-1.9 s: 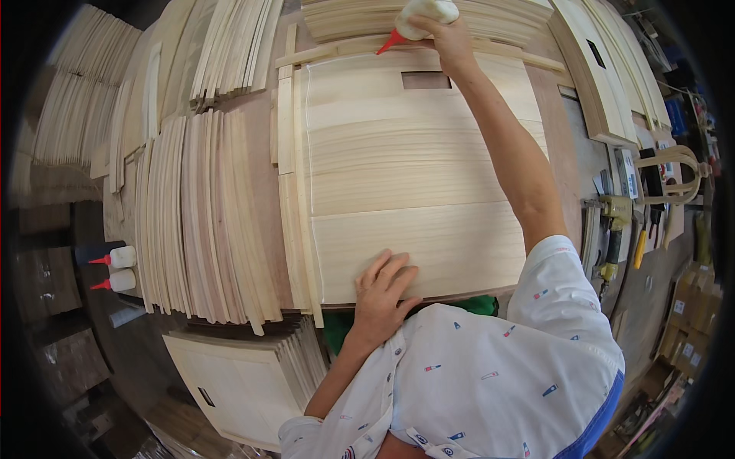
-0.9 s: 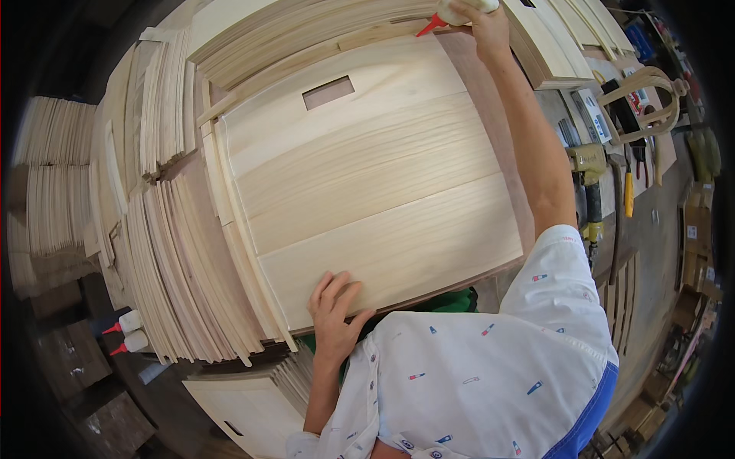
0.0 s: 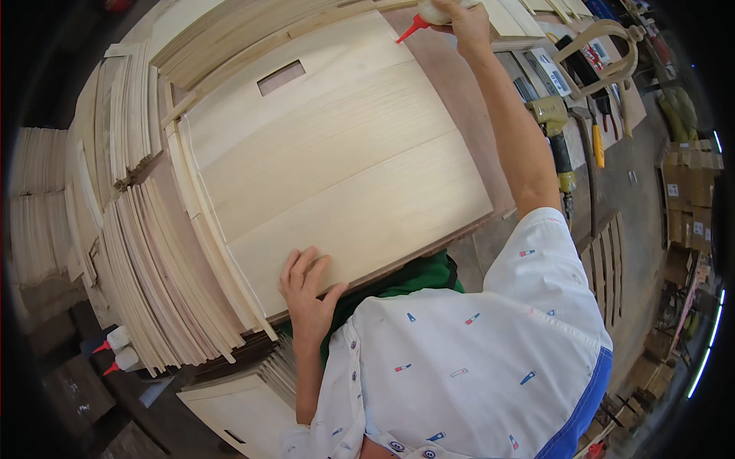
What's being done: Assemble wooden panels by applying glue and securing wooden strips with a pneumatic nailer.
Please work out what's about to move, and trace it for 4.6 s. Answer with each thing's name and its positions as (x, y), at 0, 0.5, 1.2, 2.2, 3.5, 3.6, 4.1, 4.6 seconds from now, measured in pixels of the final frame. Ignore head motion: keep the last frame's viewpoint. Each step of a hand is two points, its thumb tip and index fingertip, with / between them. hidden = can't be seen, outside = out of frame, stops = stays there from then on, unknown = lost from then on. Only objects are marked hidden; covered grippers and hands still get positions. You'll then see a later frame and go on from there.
white glue bottle with red nozzle: (439, 10) (472, 45) (511, 100) (551, 175) (325, 264) (348, 251) (497, 203) (568, 178)
left hand: (341, 290)/(325, 262) (340, 284)/(324, 258) (334, 279)/(319, 253) (298, 268)/(289, 240) (252, 245)/(237, 208) (250, 243)/(236, 209) (241, 254)/(234, 214) (236, 253)/(226, 215)
right hand: outside (470, 34)/(475, 24) (514, 89)/(512, 75) (562, 182)/(560, 154) (325, 264)/(319, 234) (348, 253)/(344, 221) (490, 213)/(499, 181) (567, 186)/(569, 161)

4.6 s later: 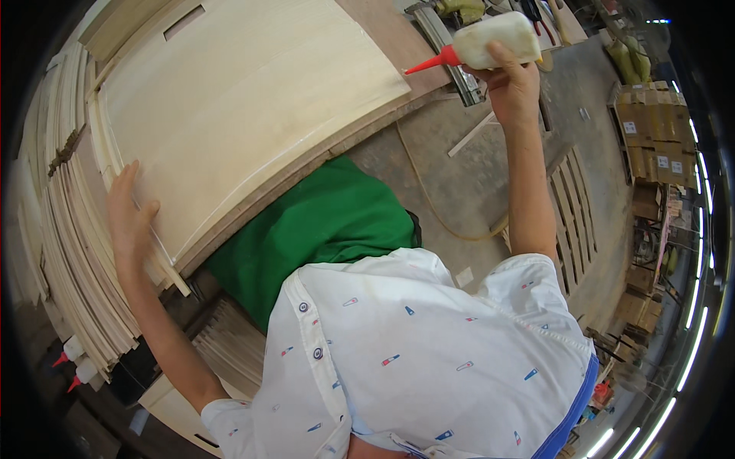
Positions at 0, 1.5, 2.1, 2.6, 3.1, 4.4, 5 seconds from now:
white glue bottle with red nozzle: (491, 44) outside stops
thin pale wooden strip: hidden hidden hidden (114, 223) (96, 137) (126, 176) (129, 184)
left hand: (147, 206)/(135, 163) (87, 152)/(84, 151) (93, 120)/(91, 126) (68, 144)/(74, 145) (137, 254)/(143, 236) (192, 261)/(157, 246) (194, 265)/(167, 249)
right hand: (490, 46)/(488, 29) outside (393, 36)/(392, 43) (365, 41)/(365, 48) (113, 102)/(112, 110) (124, 157)/(131, 134) (143, 136)/(146, 123)

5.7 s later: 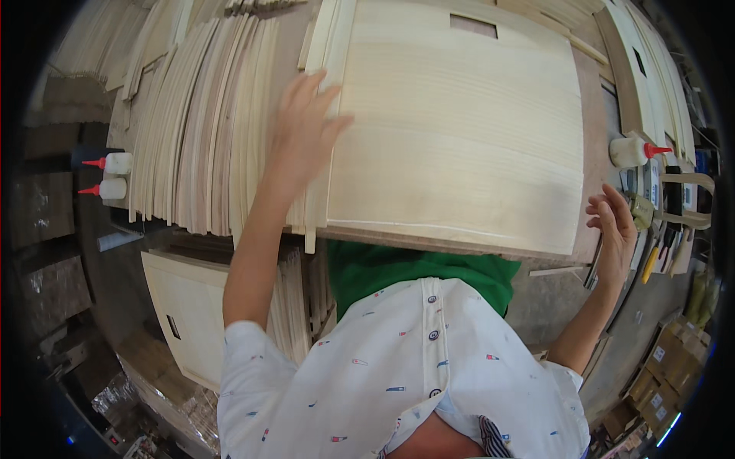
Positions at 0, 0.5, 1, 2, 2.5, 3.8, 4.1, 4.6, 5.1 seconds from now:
pneumatic nailer: (639, 215) (632, 228) (632, 224) outside outside (500, 194) (489, 186) (518, 193) (507, 199)
thin pale wooden strip: (325, 115) (328, 101) (326, 102) (346, 102) (345, 103) (328, 147) (325, 137) (325, 148) (324, 156)
left hand: (345, 119)/(333, 87) (353, 36)/(341, 18) (354, 35)/(342, 17) (356, 35)/(344, 15) (356, 33)/(342, 16) (341, 112)/(327, 83) (348, 135)/(344, 107) (343, 120)/(337, 117) (343, 118)/(338, 117)
right hand: (602, 203)/(601, 186) (631, 241)/(640, 242) (630, 233)/(629, 231) outside outside (501, 227)/(514, 218) (494, 222)/(506, 210) (517, 225)/(526, 216) (512, 234)/(516, 222)

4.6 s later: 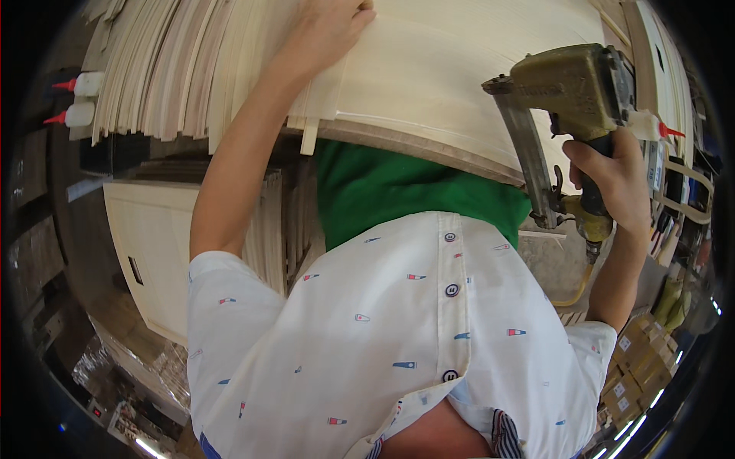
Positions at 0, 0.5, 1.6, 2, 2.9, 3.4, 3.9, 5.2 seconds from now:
pneumatic nailer: (571, 112) (561, 115) (532, 111) (526, 110) (427, 99) (470, 103) (453, 98) (434, 79)
thin pale wooden strip: (342, 40) (339, 49) (351, 45) (366, 50) (349, 53) (351, 54) (344, 52) (348, 36)
left hand: (370, 12)/(364, 9) (371, 9)/(364, 8) (380, 9)/(373, 7) (404, 0)/(396, 0) (383, 3)/(380, 2) (382, 3)/(378, 3) (377, 8)/(372, 5) (361, 21)/outside
right hand: (567, 146)/(571, 141) (563, 153)/(562, 145) (529, 167)/(537, 155) (530, 164)/(534, 147) (428, 155)/(444, 138) (461, 157)/(471, 145) (455, 151)/(463, 142) (449, 125)/(464, 103)

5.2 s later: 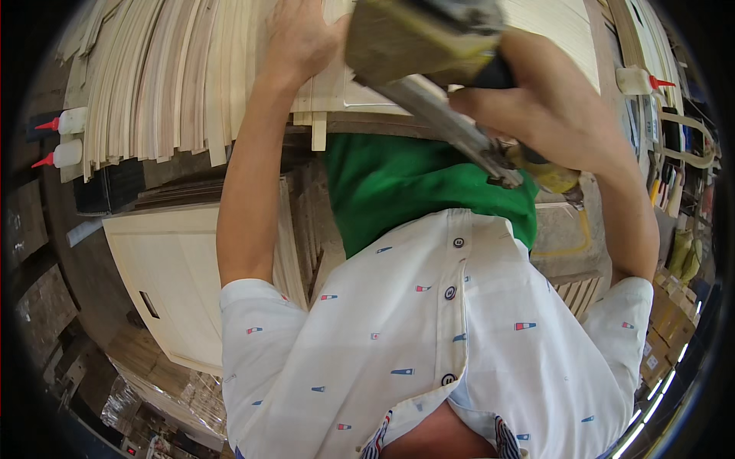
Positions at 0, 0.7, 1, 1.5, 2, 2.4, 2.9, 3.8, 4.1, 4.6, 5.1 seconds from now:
pneumatic nailer: (436, 55) (546, 63) (542, 68) (543, 71) (543, 70) (543, 72) (553, 57) outside outside outside outside
thin pale wooden strip: (334, 29) outside (327, 4) (321, 6) (324, 9) (328, 9) (328, 12) outside stops
left hand: (346, 11)/outside outside outside outside outside outside outside outside outside outside outside
right hand: (461, 98)/(469, 76) (561, 99)/(555, 83) (554, 103)/(551, 76) (553, 105)/(551, 74) (556, 104)/(552, 77) (555, 106)/(549, 80) (566, 89)/(561, 67) outside outside outside outside

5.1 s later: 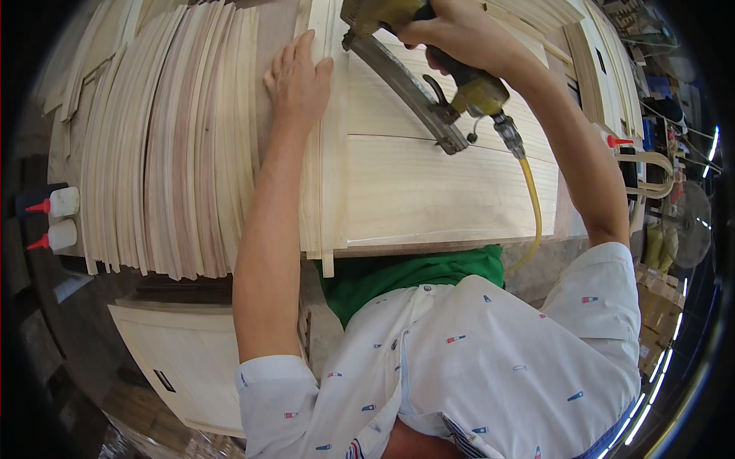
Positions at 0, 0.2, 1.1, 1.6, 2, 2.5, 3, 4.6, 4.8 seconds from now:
pneumatic nailer: (408, 37) (401, 63) (392, 156) (535, 182) (604, 202) (585, 184) (581, 182) (618, 185) (618, 185)
thin pale wooden strip: (336, 108) (335, 110) (330, 121) (334, 111) (307, 106) stops
thin pale wooden strip: hidden hidden hidden hidden hidden hidden hidden (481, 85) (495, 70)
left hand: (326, 61)/(308, 33) (326, 60)/(309, 32) (323, 57)/(303, 30) (328, 50)/(309, 25) (304, 52)/(288, 30) (297, 114)/(290, 90) (201, 144)/(184, 131) (454, 92)/(478, 73) (466, 62)/(482, 52)
right hand: (410, 34)/(415, 38) (413, 59)/(421, 63) (428, 181)/(429, 152) (523, 217)/(520, 195) (598, 207)/(595, 209) (583, 193)/(576, 197) (577, 189)/(576, 186) (571, 110)/(557, 99) (579, 111)/(571, 102)

